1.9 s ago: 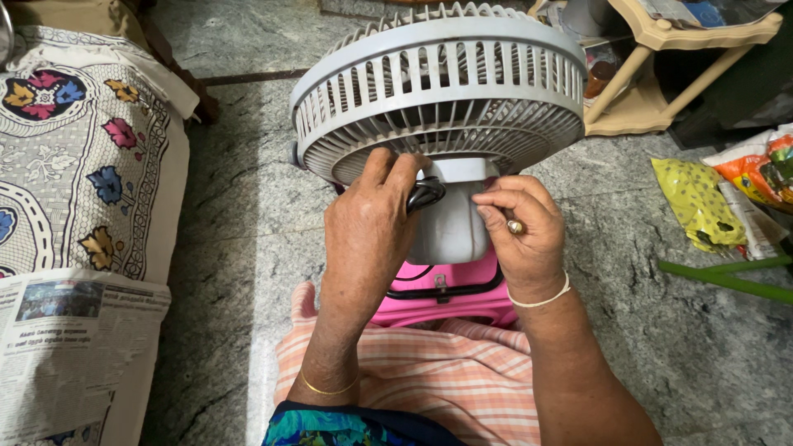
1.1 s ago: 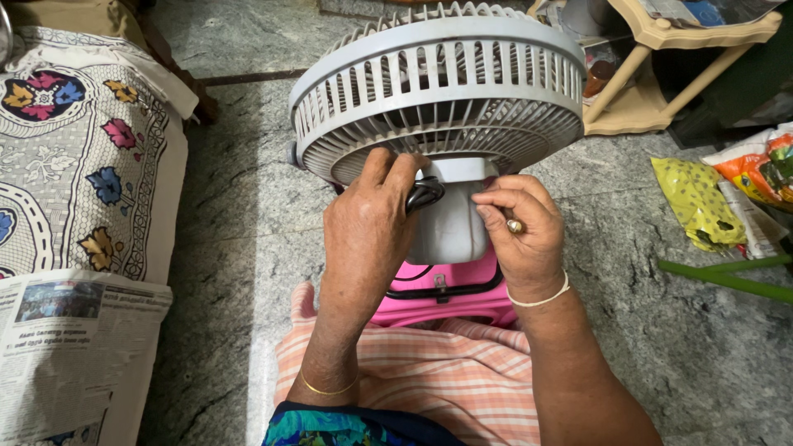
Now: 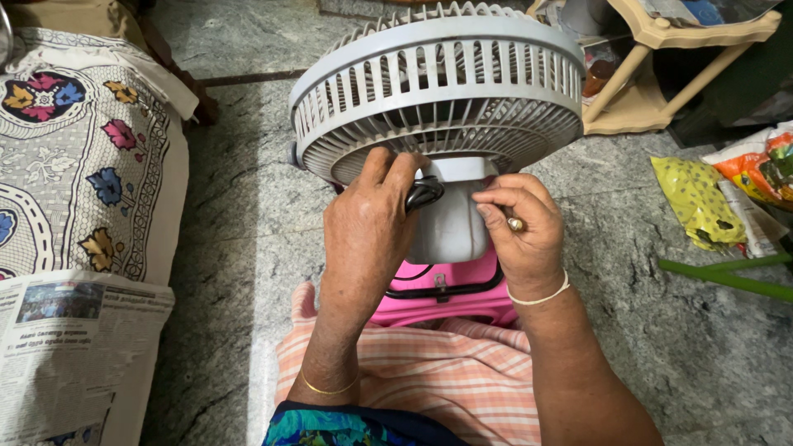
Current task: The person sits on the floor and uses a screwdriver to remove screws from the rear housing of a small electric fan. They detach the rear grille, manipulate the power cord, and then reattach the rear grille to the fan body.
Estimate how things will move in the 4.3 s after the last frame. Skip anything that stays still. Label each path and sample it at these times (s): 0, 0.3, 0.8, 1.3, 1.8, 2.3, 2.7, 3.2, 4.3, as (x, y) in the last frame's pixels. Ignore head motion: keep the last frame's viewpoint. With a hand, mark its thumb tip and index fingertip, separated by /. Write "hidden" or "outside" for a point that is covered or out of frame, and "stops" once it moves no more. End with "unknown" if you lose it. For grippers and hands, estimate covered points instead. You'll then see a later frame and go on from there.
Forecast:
black power cord with plug: (423, 192) (422, 193) (422, 192) (423, 193) (428, 208) (407, 218) (398, 198) (415, 211) (353, 184)
amber-handled screwdriver: (513, 223) (514, 223) (514, 223) (513, 224) (518, 230) (508, 230) (490, 225) (495, 222) (491, 187)
left hand: (404, 194)/(416, 166) (404, 195)/(416, 166) (404, 196)/(416, 166) (403, 196)/(417, 166) (434, 204)/(433, 175) (470, 213)/(454, 149) (445, 180)/(446, 156) (449, 209)/(450, 137) (395, 158)/(391, 166)
right hand: (476, 204)/(480, 196) (476, 204)/(480, 196) (476, 206)/(480, 196) (475, 207)/(479, 198) (478, 206)/(483, 200) (465, 187)/(460, 170) (446, 180)/(447, 158) (450, 181)/(451, 157) (427, 175)/(436, 154)

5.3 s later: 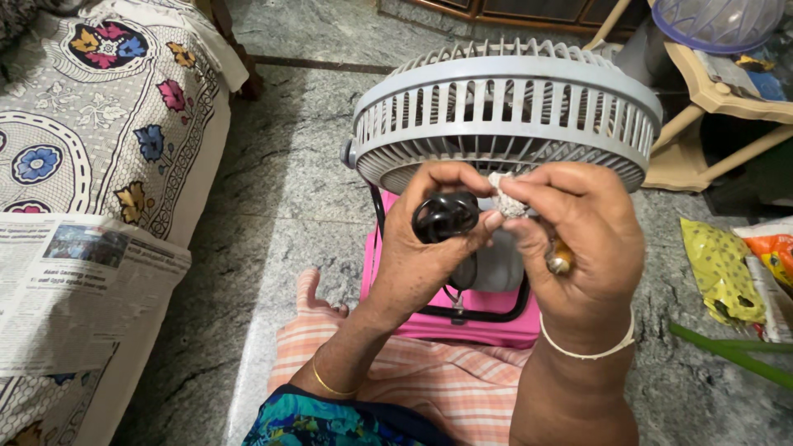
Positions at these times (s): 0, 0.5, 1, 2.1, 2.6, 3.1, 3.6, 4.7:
black power cord with plug: (446, 217) (439, 217) (413, 199) (447, 235) (484, 266) (529, 229) (508, 240) (474, 235)
amber-handled screwdriver: (559, 256) (597, 286) (529, 318) (557, 305) (534, 319) (601, 284) (602, 296) (547, 315)
small crumpled white cloth strip: (508, 198) (533, 223) (458, 267) (505, 280) (518, 272) (530, 263) (535, 276) (505, 282)
left hand: (499, 220)/(479, 184) (482, 204)/(475, 181) (459, 193)/(444, 175) (496, 243)/(493, 235) (474, 320)/(487, 165) (491, 286)/(503, 169) (448, 247)/(437, 209) (507, 249)/(494, 203)
right hand: (505, 217)/(515, 186) (534, 217)/(537, 217) (472, 292)/(461, 277) (508, 272)/(494, 263) (479, 303)/(482, 273) (523, 257)/(540, 234) (528, 270)/(526, 258) (503, 274)/(502, 257)

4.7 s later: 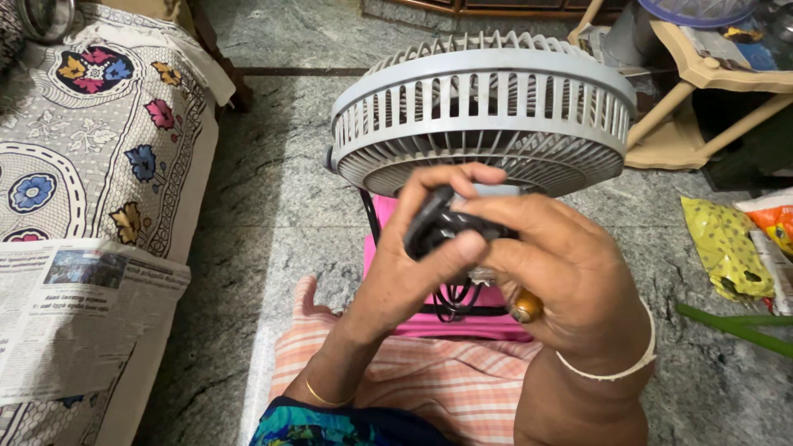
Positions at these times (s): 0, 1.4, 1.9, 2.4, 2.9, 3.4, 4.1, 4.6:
black power cord with plug: (449, 229) (439, 253) (465, 248) (446, 227) (441, 228) (467, 246) (484, 258) (498, 263)
amber-handled screwdriver: (527, 305) (600, 270) (580, 285) (534, 307) (585, 314) (564, 318) (587, 317) (594, 327)
small crumpled white cloth strip: (483, 274) (501, 241) (526, 251) (480, 287) (508, 282) (495, 288) (517, 286) (527, 299)
left hand: (480, 241)/(466, 195) (486, 249)/(488, 226) (508, 264)/(507, 234) (483, 226)/(463, 197) (479, 225)/(443, 181) (509, 259)/(484, 180) (528, 295)/(522, 210) (530, 312)/(518, 183)
right hand: (482, 266)/(479, 249) (512, 263)/(565, 220) (503, 260)/(528, 228) (470, 313)/(486, 269) (501, 300)/(516, 270) (485, 315)/(498, 276) (506, 307)/(520, 268) (508, 326)/(519, 284)

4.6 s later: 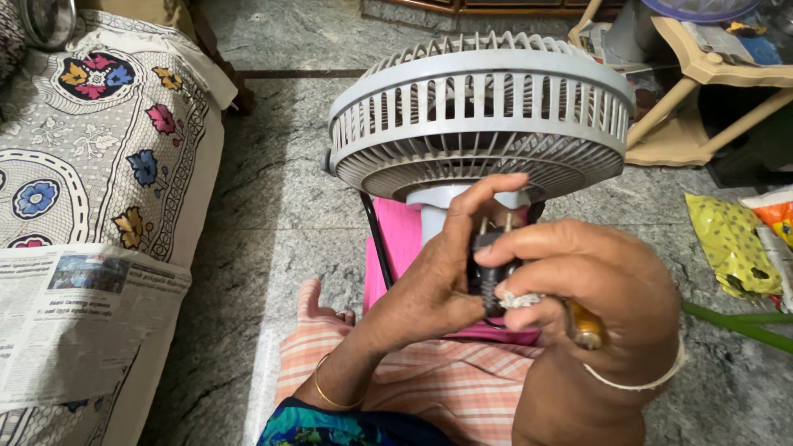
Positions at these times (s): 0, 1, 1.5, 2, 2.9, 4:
black power cord with plug: (491, 263) (472, 227) (496, 240) (476, 240) (458, 260) (461, 238)
amber-handled screwdriver: (585, 326) (570, 335) (594, 316) (602, 281) (517, 240) (523, 221)
small crumpled white cloth strip: (518, 299) (508, 313) (533, 288) (566, 242) hidden hidden
left hand: (524, 311)/(510, 181) (508, 237)/(499, 215) (517, 260)/(520, 211) (509, 243)/(506, 216) (507, 265)/(488, 221) (512, 261)/(482, 177)
right hand: (499, 326)/(510, 283) (490, 343)/(500, 297) (518, 305)/(527, 267) (532, 241)/(555, 223) (485, 227)/(505, 193) (495, 242)/(513, 212)

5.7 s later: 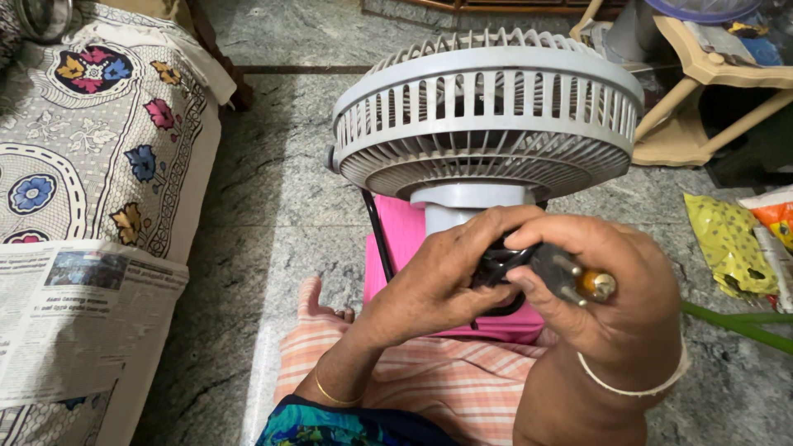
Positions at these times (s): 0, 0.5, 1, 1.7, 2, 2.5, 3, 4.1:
black power cord with plug: (523, 265) (519, 243) (499, 237) (508, 231) (522, 238) (519, 243) (505, 219) (515, 244)
amber-handled screwdriver: (596, 285) (604, 263) (571, 247) (618, 259) (686, 241) (683, 245) (670, 228) (627, 240)
left hand: (522, 296)/(536, 211) (505, 264)/(520, 222) (529, 293)/(520, 188) (482, 219)/(538, 189) (539, 258)/(543, 212) (538, 259)/(535, 216) (521, 232)/(516, 185) (530, 259)/(528, 212)
right hand: (510, 278)/(528, 239) (517, 269)/(545, 207) (501, 257)/(521, 190) (604, 254)/(596, 223) (664, 201)/(661, 188) (636, 223)/(648, 214) (616, 209)/(629, 191) (545, 250)/(567, 221)

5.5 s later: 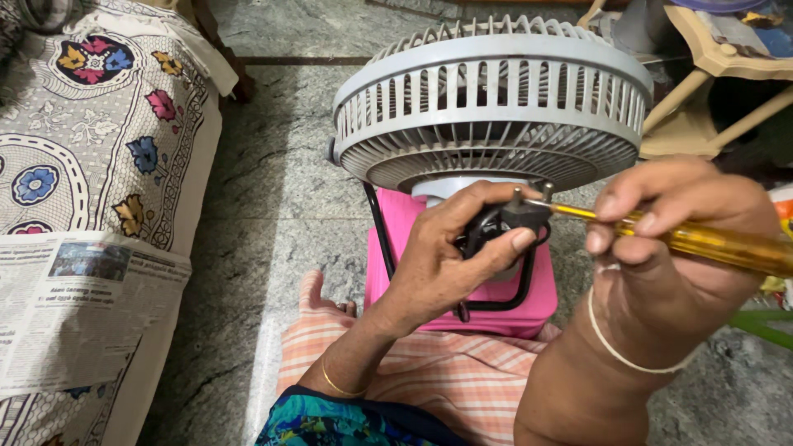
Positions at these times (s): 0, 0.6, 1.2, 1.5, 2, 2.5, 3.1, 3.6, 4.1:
black power cord with plug: (502, 225) (491, 218) (494, 213) (533, 265) (516, 230) (506, 239) (450, 214) (480, 239) (462, 223)
amber-handled screwdriver: (688, 238) (686, 245) (712, 262) (712, 212) (675, 222) (677, 221) (555, 243) (586, 311) (686, 308)
small crumpled white cloth strip: hidden (619, 265) (657, 278) (641, 262) (619, 240) hidden hidden hidden hidden
left hand: (526, 241)/(529, 199) (510, 224)/(513, 187) (503, 204)/(513, 171) (542, 263)/(561, 240) (512, 213)/(533, 185) (520, 223)/(514, 196) (442, 181)/(440, 150) (512, 248)/(523, 184) (490, 216)/(485, 184)
right hand: (636, 252)/(655, 231) (670, 261)/(645, 236) (748, 248)/(677, 237) (728, 249)/(684, 228) (686, 249)/(634, 210) (691, 247)/(651, 206) (503, 230)/(507, 201) (519, 271)/(520, 251) (587, 307)/(639, 250)

